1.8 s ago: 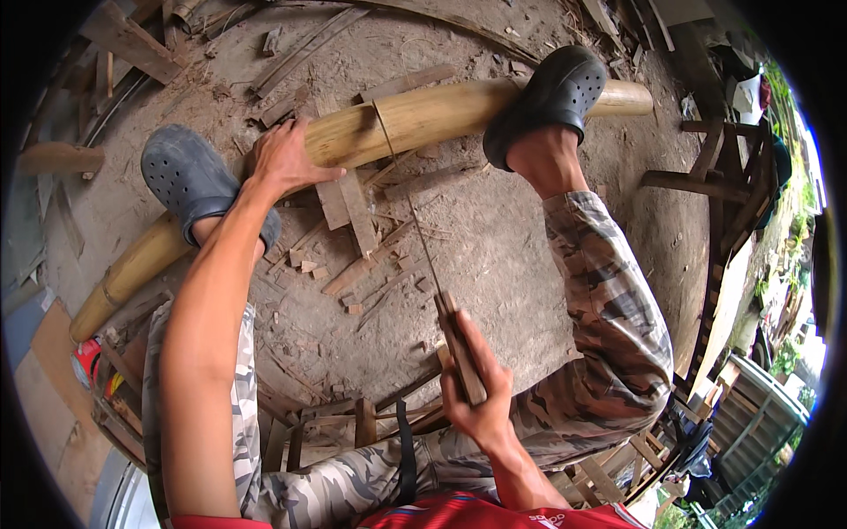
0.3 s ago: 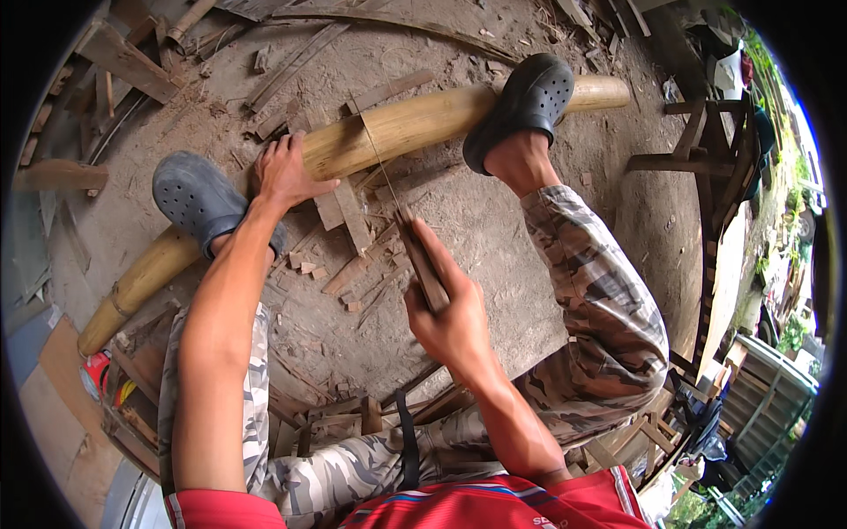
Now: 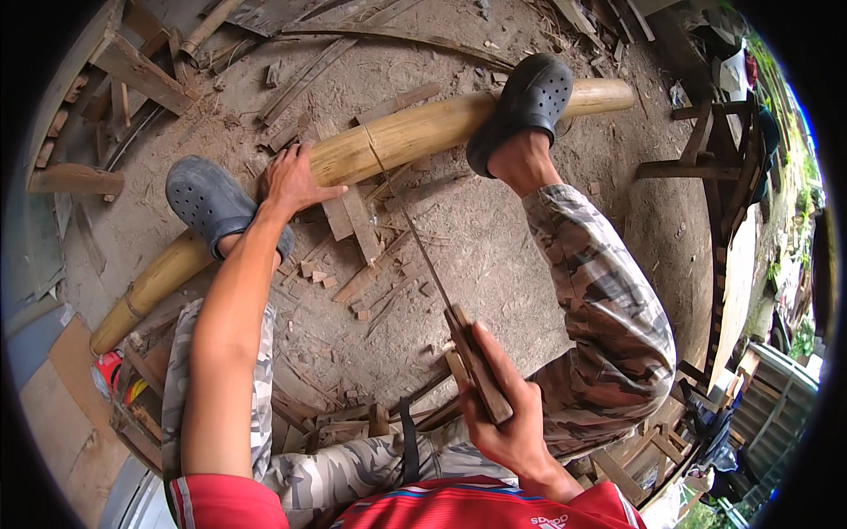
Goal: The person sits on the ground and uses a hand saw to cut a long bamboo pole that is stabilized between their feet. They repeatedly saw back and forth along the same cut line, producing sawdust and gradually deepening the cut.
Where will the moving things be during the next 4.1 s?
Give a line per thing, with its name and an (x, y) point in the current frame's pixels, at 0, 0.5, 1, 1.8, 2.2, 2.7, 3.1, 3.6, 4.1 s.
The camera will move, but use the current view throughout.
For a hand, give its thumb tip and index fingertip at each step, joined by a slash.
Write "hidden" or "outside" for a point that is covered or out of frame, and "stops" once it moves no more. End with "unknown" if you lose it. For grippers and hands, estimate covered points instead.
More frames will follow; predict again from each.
hand saw with wooden handle: (434, 274) (528, 302) (517, 326) (468, 305) (436, 254) (420, 268) (457, 270) (491, 262) (504, 246)
long bamboo pole: (349, 155) (344, 162) (323, 165) (326, 171) stops
left hand: (343, 188)/(310, 140) (420, 177)/(392, 132) (338, 116)/(298, 116) (377, 228)/(385, 201) (358, 153)/(319, 132) (341, 139)/(315, 141) (348, 139)/(343, 143) (362, 138)/(381, 145) (442, 187)/(446, 189)
right hand: (466, 389)/(482, 324) (544, 420)/(574, 343) (526, 425)/(547, 348) (496, 388)/(512, 336) (459, 334)/(475, 281) (436, 366)/(456, 306) (487, 355)/(509, 306) (585, 363)/(563, 315) (583, 347)/(566, 300)

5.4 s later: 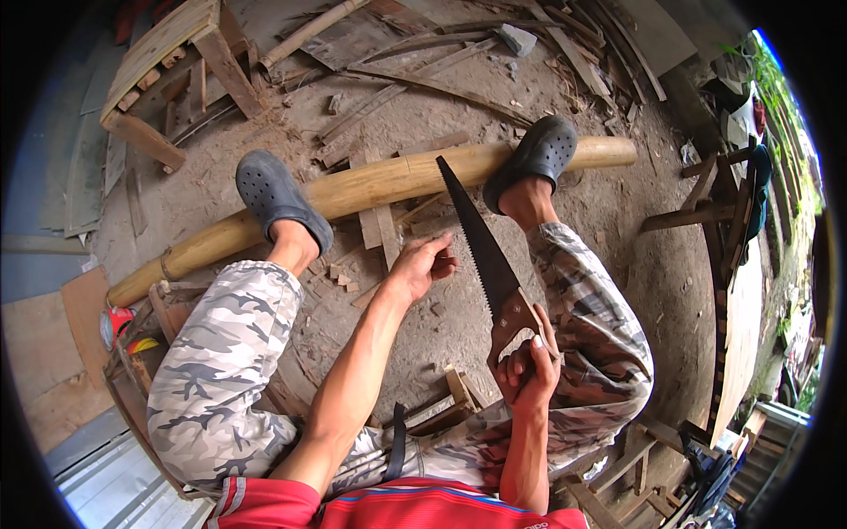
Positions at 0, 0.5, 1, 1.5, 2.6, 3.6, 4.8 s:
hand saw with wooden handle: (495, 270) (456, 248) (439, 251) (415, 173) (441, 264) (413, 171) (435, 251)
left hand: (447, 231)/(447, 247) (386, 193)/(357, 158) (380, 169)/(356, 165) (382, 164)/(358, 174) (380, 216)/(370, 159) (385, 211)/(370, 155) (374, 211)/(363, 161)
right hand: (536, 341)/(533, 308) (459, 317)/(483, 280) (442, 321)/(463, 278) (422, 213)/(433, 184) (452, 335)/(463, 294) (423, 218)/(432, 184) (446, 328)/(452, 272)

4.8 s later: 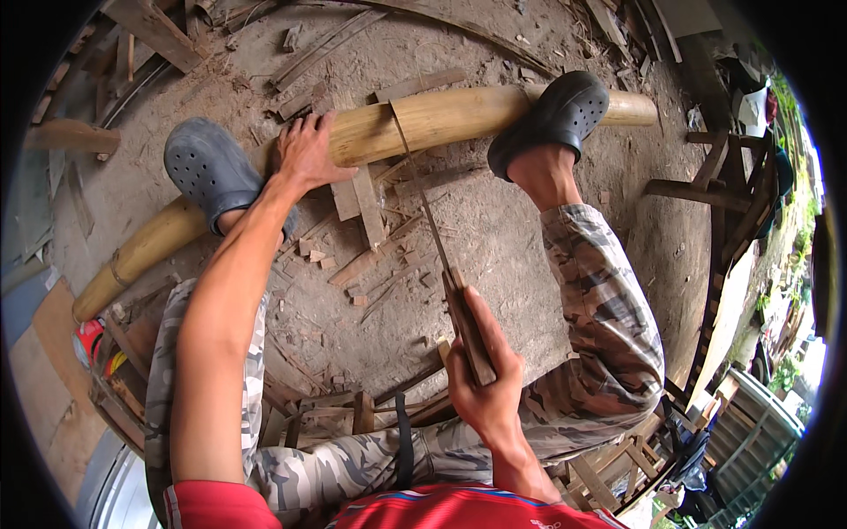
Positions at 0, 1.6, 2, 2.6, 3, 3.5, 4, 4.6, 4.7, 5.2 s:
hand saw with wooden handle: (441, 249) (409, 113) (422, 183) (402, 104) (425, 219) (431, 226) (435, 221) (411, 155) (400, 99) (408, 99)
right hand: (458, 347)/(467, 282) (419, 184)/(430, 139) (440, 260)/(449, 203) (418, 178)/(427, 133) (445, 292)/(450, 232) (452, 302)/(461, 244) (448, 298)/(456, 232) (424, 227)/(437, 176) (410, 177)/(423, 130) (420, 172)/(426, 125)

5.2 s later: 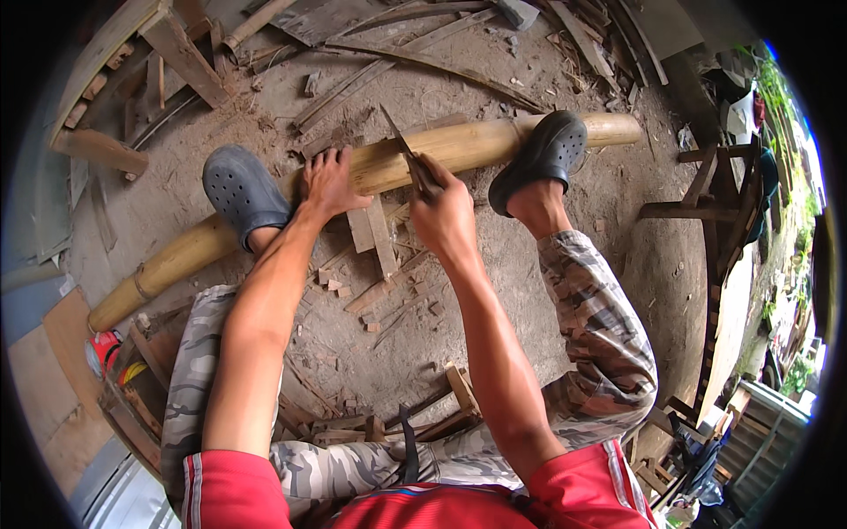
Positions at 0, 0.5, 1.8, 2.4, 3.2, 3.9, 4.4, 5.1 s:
hand saw with wooden handle: (406, 149) (410, 220) (494, 293) (509, 297) (479, 287) (474, 303) (476, 305) (470, 309)
long bamboo pole: (367, 169) (367, 169) (381, 171) (350, 174) (330, 203) (350, 196) stops
left hand: (362, 205)/(342, 147) (357, 204)/(339, 151) (413, 209)/(411, 157) (339, 210)/(331, 147) (331, 233)/(321, 170) (340, 231)/(327, 179) (349, 229)/(327, 176) (356, 197)/(330, 170)
right hand: (419, 209)/(422, 171) (425, 286)/(430, 228) (501, 377)/(522, 337) (515, 395)/(542, 350) (492, 373)/(508, 332) (488, 379)/(505, 338) (484, 379)/(502, 339) (481, 384)/(499, 344)

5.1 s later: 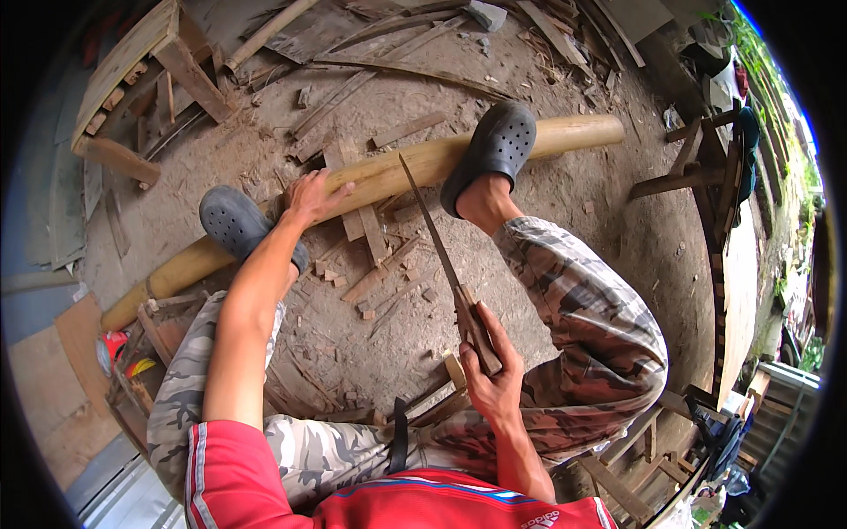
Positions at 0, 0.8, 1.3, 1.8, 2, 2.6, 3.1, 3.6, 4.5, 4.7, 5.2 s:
hand saw with wooden handle: (450, 271) (455, 257) (473, 277) (496, 277) (499, 283) (460, 283) (440, 265) (417, 249) (395, 209) (392, 203) (383, 177)
long bamboo pole: (352, 186) (347, 181) (351, 178) (356, 180) (361, 182) (339, 198) (355, 180) stops
left hand: (351, 188)/(328, 166) (371, 207)/(349, 155) (343, 209)/(333, 161) (321, 216)/(324, 161) (317, 220)/(325, 161) (335, 226)/(336, 174) (339, 227)/(333, 172) (379, 171)/(352, 173) (383, 164)/(353, 172) stops
right hand: (465, 348)/(481, 306) (463, 352)/(489, 296) (488, 375)/(516, 318) (497, 383)/(521, 329) (494, 388)/(521, 335) (475, 371)/(495, 326) (451, 343)/(469, 301) (426, 318)/(442, 278) (402, 271)/(416, 223) (397, 250)/(408, 213) (390, 214)/(399, 188)

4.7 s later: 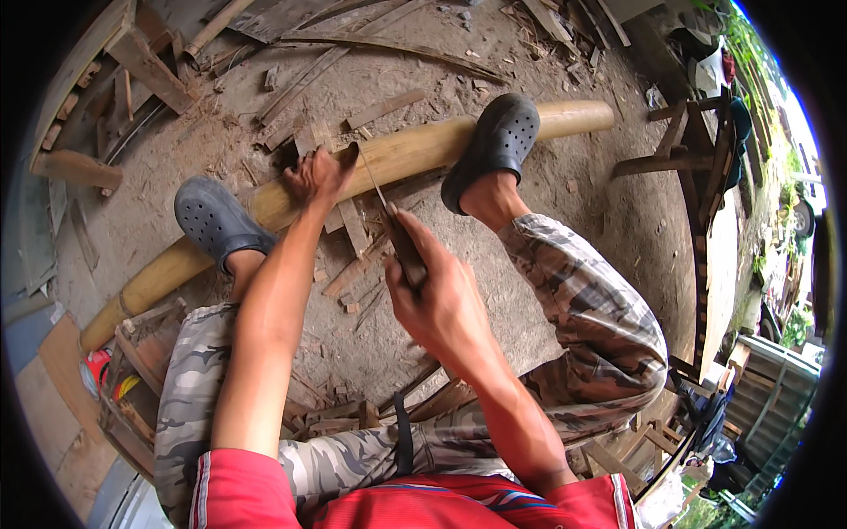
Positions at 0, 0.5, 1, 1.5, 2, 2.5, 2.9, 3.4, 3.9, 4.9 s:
hand saw with wooden handle: (385, 204) (371, 172) (379, 159) (372, 156) (366, 176) (384, 217) (369, 183) (393, 220) (402, 234) (371, 156)
left hand: (362, 149)/(329, 159) (365, 149)/(333, 156) (366, 145)/(337, 153) (363, 144)/(331, 153) (356, 143)/(325, 157) (353, 145)/(321, 156) (352, 140)/(327, 166) (337, 200)/(316, 150) (329, 200)/(312, 152) (340, 197)/(324, 144)
right hand: (394, 258)/(402, 214) (381, 215)/(388, 183) (376, 197)/(385, 169) (380, 205)/(382, 168) (385, 233)/(384, 187) (403, 281)/(403, 226) (390, 238)/(390, 190) (416, 272)/(414, 222) (423, 288)/(414, 234) (395, 209)/(400, 166)

